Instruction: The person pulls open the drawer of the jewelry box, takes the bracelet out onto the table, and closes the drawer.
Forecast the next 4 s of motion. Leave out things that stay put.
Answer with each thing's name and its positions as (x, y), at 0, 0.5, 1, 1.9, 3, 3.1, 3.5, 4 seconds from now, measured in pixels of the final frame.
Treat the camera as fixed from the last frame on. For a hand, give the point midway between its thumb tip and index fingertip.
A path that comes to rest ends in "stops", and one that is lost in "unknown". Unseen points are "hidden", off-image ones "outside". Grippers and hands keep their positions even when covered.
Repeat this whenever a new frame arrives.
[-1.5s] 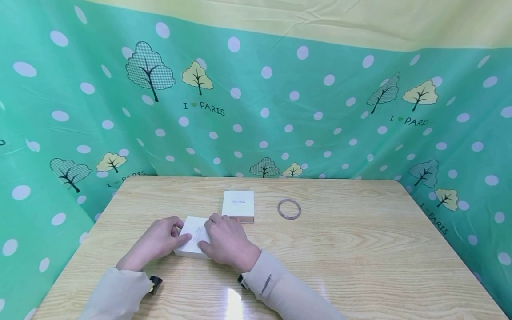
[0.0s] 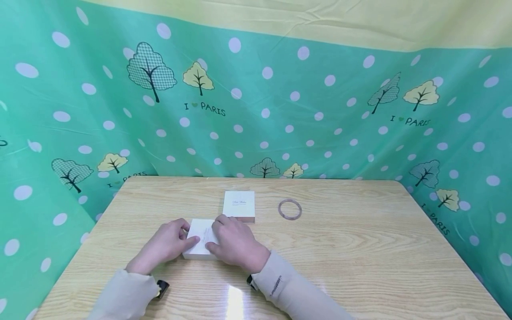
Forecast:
white jewelry box with sliding drawer: (202, 238) (205, 239) (209, 240) (215, 240) (223, 240) (224, 240) (228, 240) (233, 240)
left hand: (189, 238) (192, 238) (195, 239) (201, 239) (210, 240) (211, 240) (214, 240) (219, 239)
right hand: (207, 240) (210, 239) (213, 238) (218, 239) (225, 239) (226, 239) (229, 239) (234, 239)

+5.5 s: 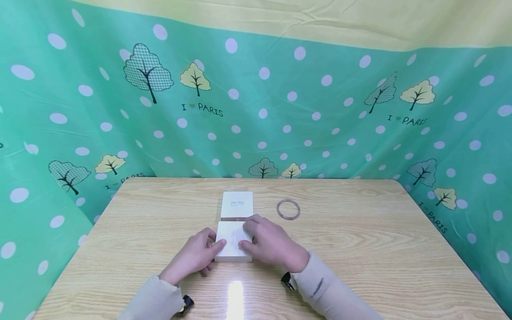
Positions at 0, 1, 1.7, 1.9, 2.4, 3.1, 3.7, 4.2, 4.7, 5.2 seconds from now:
right hand: (239, 237) (251, 243) (253, 244) (253, 245) (253, 243) (254, 243) (257, 243) stops

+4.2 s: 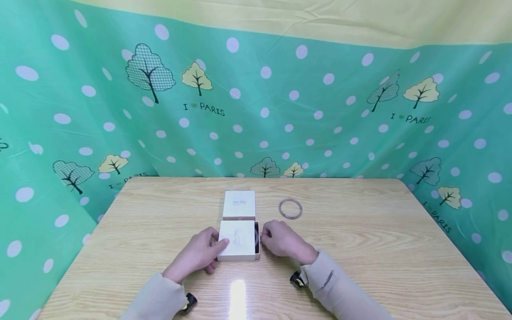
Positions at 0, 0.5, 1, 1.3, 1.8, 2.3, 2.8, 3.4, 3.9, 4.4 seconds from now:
right hand: (260, 242) (261, 242) (262, 242) (263, 242) (264, 242) (265, 242) (266, 242) (267, 242) (270, 242) (273, 241)

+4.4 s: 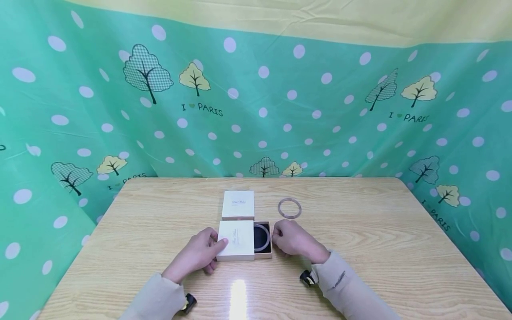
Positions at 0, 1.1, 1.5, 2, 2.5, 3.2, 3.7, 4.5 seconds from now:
right hand: (272, 241) (278, 241) (281, 241) (283, 241) (284, 241) (287, 241) (287, 229) (264, 233)

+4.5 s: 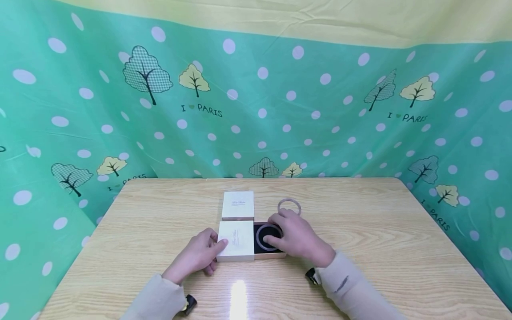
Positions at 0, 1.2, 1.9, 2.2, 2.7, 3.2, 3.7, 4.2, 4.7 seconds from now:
gray ring bracelet: (269, 237) (269, 238) (268, 238) (268, 238) (268, 237) (270, 234) (273, 232) (278, 230) (284, 228)
right hand: (264, 233) (258, 241) (258, 240) (258, 240) (258, 240) (259, 234) (262, 232) (267, 229) (274, 229)

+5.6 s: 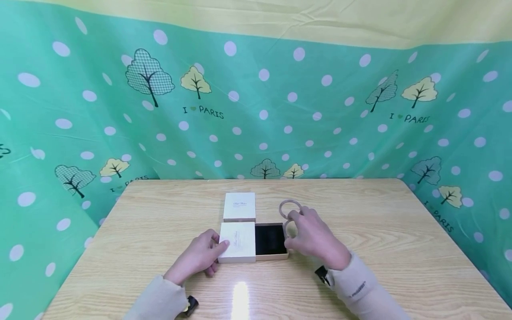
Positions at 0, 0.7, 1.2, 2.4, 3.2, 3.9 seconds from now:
right hand: (287, 234) (290, 239) (290, 242) (289, 248) (289, 247) (288, 229)

